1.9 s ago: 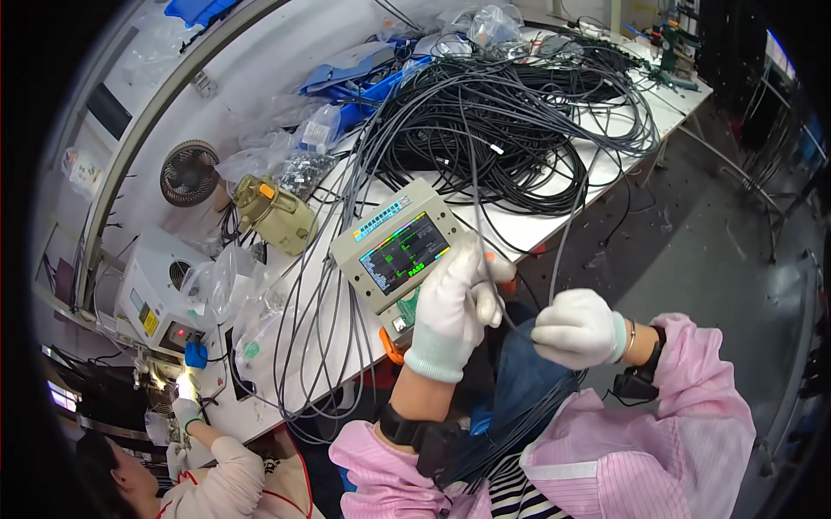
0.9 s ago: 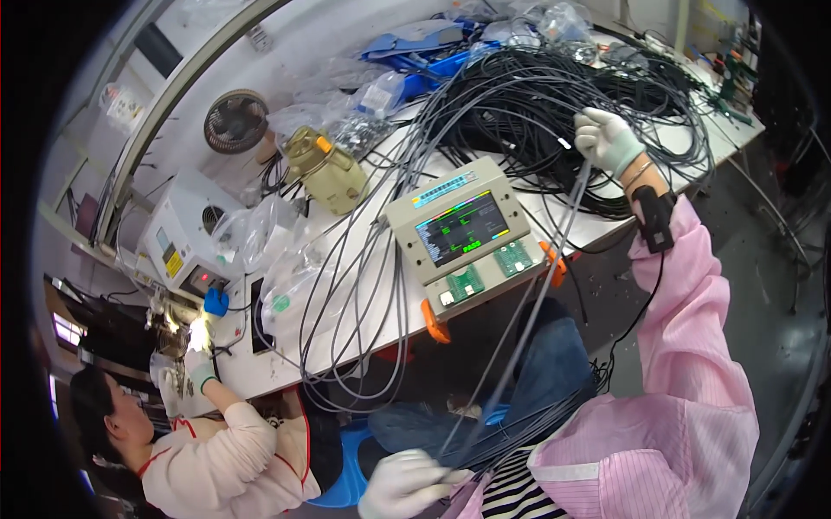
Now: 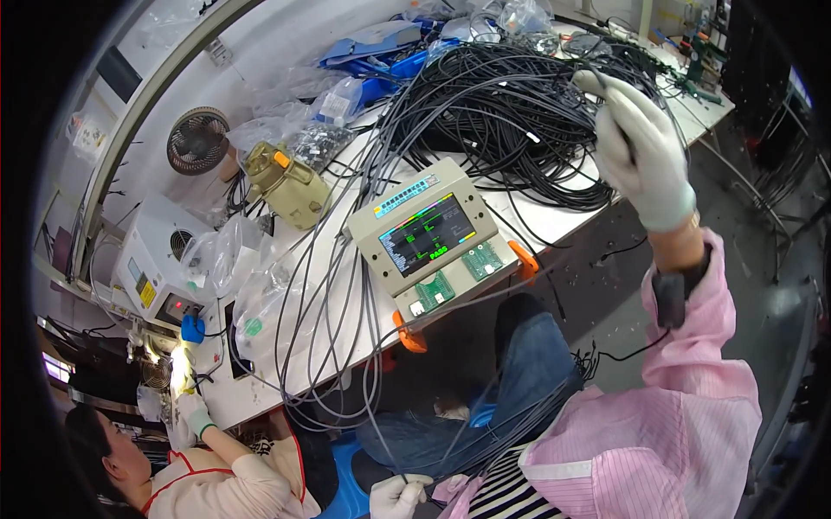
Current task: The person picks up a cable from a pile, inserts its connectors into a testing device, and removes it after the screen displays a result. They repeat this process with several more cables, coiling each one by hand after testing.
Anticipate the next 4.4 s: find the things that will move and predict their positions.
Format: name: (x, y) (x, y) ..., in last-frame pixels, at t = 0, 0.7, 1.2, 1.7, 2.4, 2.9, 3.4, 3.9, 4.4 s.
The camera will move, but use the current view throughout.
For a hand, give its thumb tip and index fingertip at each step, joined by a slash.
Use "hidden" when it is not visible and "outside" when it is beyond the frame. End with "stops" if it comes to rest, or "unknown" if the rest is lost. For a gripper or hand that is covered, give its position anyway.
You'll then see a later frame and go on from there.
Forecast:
gray USB cable: (451, 448) (498, 319) (541, 308) (529, 304) (542, 336) (473, 432) (385, 435) (418, 410) (401, 387)
left hand: (421, 482)/(429, 480) (495, 396)/(498, 362) (547, 395)/(553, 370) (465, 484)/(468, 477) (487, 492)/(488, 477) (439, 451)/(437, 400) (435, 413)/(454, 401) (480, 384)/(493, 379) (446, 358)/(474, 359)
right hand: (610, 103)/(575, 88) (528, 444)/(504, 424) (599, 160)/(583, 169) (589, 120)/(598, 121) (574, 253)/(492, 267) (507, 432)/(508, 419) (546, 338)/(512, 331) (499, 285)/(458, 294) (483, 326)/(469, 332)

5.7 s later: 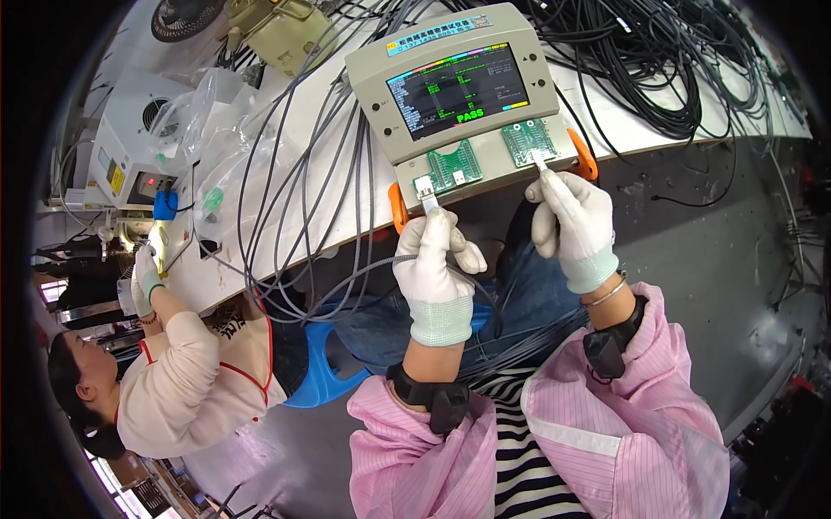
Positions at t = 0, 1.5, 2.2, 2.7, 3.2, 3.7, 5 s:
gray USB cable: (383, 262) (383, 250) (620, 341) (599, 375) (535, 341) hidden hidden
left hand: (430, 212)/(449, 218) (436, 199)/(464, 219) (314, 421)/(328, 417) (285, 428)/(285, 425) (334, 434)/(344, 437) (309, 392)/(303, 391) (323, 406)/(317, 404)
right hand: (545, 169)/(531, 197) (530, 207)/(535, 246) (773, 235)/(750, 233) (779, 251)/(765, 250) (692, 273)/(685, 287) (740, 121)/(734, 115) unknown

